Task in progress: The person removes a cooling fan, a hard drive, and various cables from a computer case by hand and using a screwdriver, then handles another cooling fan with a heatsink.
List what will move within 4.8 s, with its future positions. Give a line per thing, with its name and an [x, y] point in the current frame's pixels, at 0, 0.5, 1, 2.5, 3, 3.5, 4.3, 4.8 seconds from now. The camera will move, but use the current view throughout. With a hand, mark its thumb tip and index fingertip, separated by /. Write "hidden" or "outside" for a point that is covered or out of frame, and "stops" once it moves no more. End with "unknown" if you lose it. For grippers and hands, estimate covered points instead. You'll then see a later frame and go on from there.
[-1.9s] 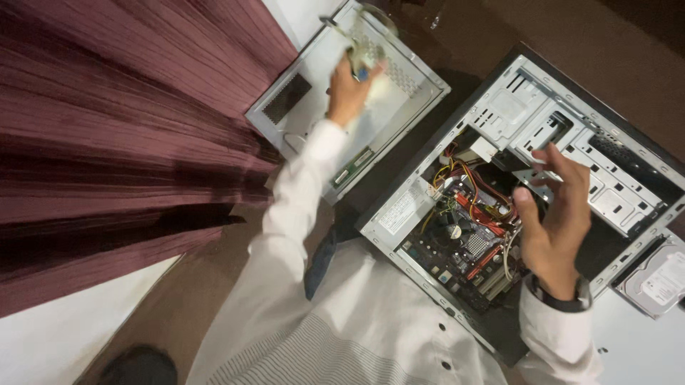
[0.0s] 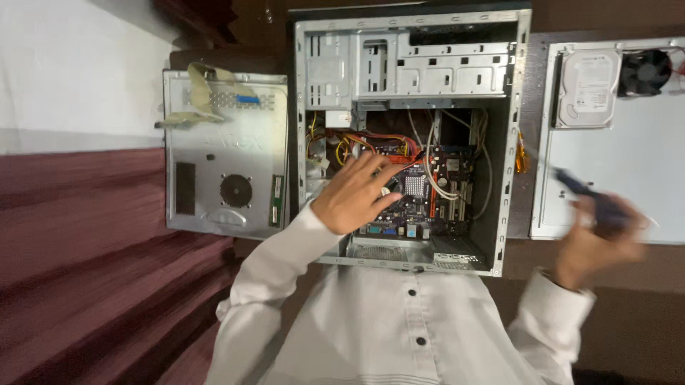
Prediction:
screwdriver with dark blue handle: [578, 188] [556, 144] [403, 96] hidden hidden [611, 144] hidden hidden
left hand: [398, 195]/[400, 165] [355, 149]/[338, 127] [349, 137]/[337, 98] [327, 92]/[336, 74] [327, 92]/[335, 72] [360, 135]/[358, 131] [380, 206]/[404, 177] [390, 218]/[418, 182]
right hand: [559, 198]/[570, 195] [539, 149]/[556, 140] [401, 116]/[416, 51] unknown

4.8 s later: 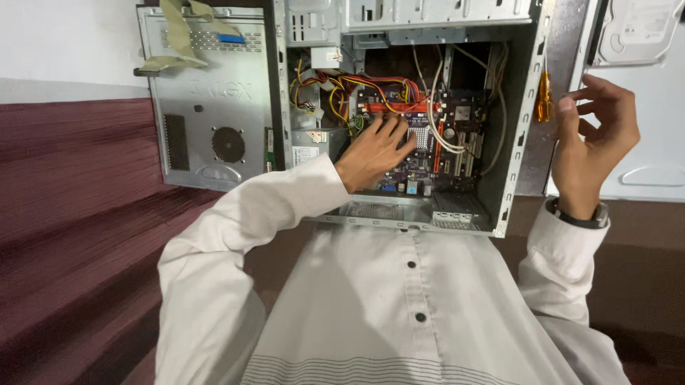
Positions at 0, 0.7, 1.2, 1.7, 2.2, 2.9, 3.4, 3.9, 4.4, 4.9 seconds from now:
left hand: [384, 174]/[414, 134] [411, 176]/[408, 170] [415, 170]/[414, 165] [417, 181]/[414, 179] [416, 184]/[411, 179] [419, 170]/[416, 176] [319, 199]/[321, 199] [315, 190]/[317, 192] [314, 189]/[317, 187] [314, 169]/[314, 166]
right hand: [568, 96]/[585, 82] [516, 134]/[539, 115] [506, 140]/[526, 122] [430, 168]/[428, 162] [427, 168]/[432, 160] [371, 126]/[365, 119] [367, 111]/[374, 109] [369, 115]/[370, 110] [366, 117]/[361, 108] [363, 117]/[360, 108]

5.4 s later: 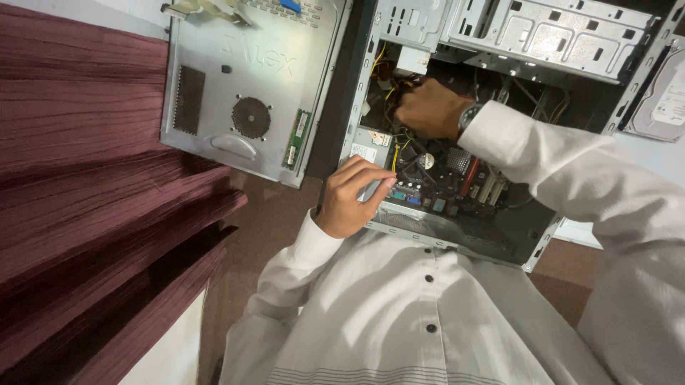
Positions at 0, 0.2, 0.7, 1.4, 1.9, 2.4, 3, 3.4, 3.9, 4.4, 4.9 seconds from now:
left hand: [394, 177]/[397, 176] [395, 179]/[397, 179] [396, 176]/[398, 176] [397, 175]/[399, 174] [391, 164]/[392, 126] [390, 171]/[389, 128] [418, 124]/[422, 115] [423, 117]/[422, 121] [427, 120]/[423, 125] [407, 116]/[405, 119] [414, 116]/[410, 122]
right hand: [411, 121]/[416, 120] [407, 119]/[416, 124] [414, 129]/[421, 120] [417, 132]/[425, 120] [416, 134]/[420, 124] [424, 127]/[422, 125] [532, 200]/[538, 186] [545, 197]/[543, 193] [545, 205]/[541, 200] stops

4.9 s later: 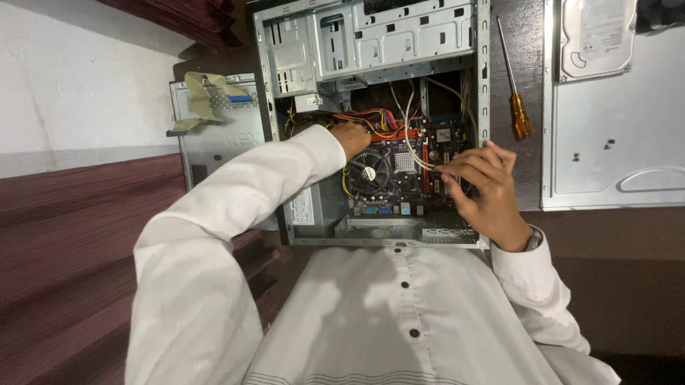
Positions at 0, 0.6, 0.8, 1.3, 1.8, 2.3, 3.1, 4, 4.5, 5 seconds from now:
left hand: [359, 140]/[361, 145] [356, 139]/[356, 142] [359, 141]/[360, 141] [360, 144]/[361, 141] [331, 169]/[324, 170] [337, 205]/[334, 196] [404, 195]/[403, 191] [407, 199]/[404, 191] [404, 198]/[399, 192] [393, 189]/[390, 191]
right hand: [444, 173]/[440, 172] [443, 173]/[438, 172] [442, 174]/[438, 173] [440, 171]/[437, 172] [375, 189]/[358, 152] [371, 196]/[364, 153] [416, 201]/[419, 191] [420, 197]/[423, 193] stops

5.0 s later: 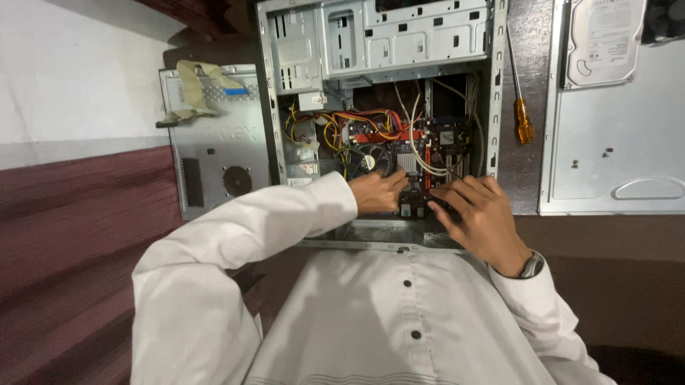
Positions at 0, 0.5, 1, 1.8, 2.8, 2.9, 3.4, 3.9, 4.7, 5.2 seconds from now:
black CPU cooling fan with heatsink: [368, 163] [368, 163] [368, 163] [368, 163] [375, 180] stops
left hand: [397, 190]/[394, 191] [395, 200]/[397, 195] [390, 209]/[388, 213] [353, 207]/[351, 208] [372, 130]/[372, 136] [373, 131]/[374, 136] [378, 136]/[376, 143] [378, 141]/[377, 150] [381, 149]/[376, 155] [378, 137]/[376, 144]
right hand: [433, 203]/[434, 199] [430, 201]/[431, 196] [404, 188]/[388, 167] [372, 191]/[358, 142] [384, 208]/[372, 157] [383, 207]/[372, 159] [388, 209]/[375, 163] [391, 209]/[380, 168] [394, 210]/[380, 172] [391, 207]/[375, 157]

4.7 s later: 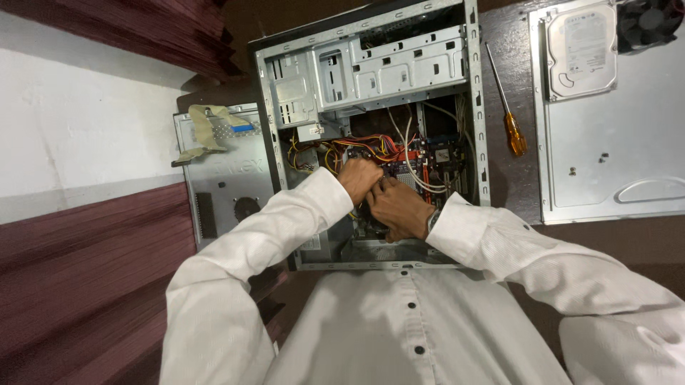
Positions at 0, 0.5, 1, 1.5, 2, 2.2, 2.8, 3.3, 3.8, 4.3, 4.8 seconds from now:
black CPU cooling fan with heatsink: [377, 210] [377, 205] [379, 209] [381, 205] [380, 205] [380, 207] [378, 202] [382, 202] [376, 202] [366, 203] [400, 206]
left hand: [376, 175]/[372, 181] [372, 164]/[372, 171] [374, 173]/[373, 178] [374, 174]/[375, 177] [373, 172]/[373, 177] [374, 172]/[374, 177] [374, 174]/[375, 175] [383, 170]/[382, 173] [355, 172]/[344, 177] [324, 173]/[318, 172] [368, 211]/[373, 202]
right hand: [393, 232]/[376, 197] [389, 230]/[371, 183] [362, 225]/[379, 206] [384, 239]/[390, 210] [385, 240]/[385, 208] [376, 239]/[392, 212] [386, 234]/[387, 204] [371, 223]/[377, 199] [388, 239]/[372, 183] [378, 244]/[365, 187] [383, 239]/[397, 129]

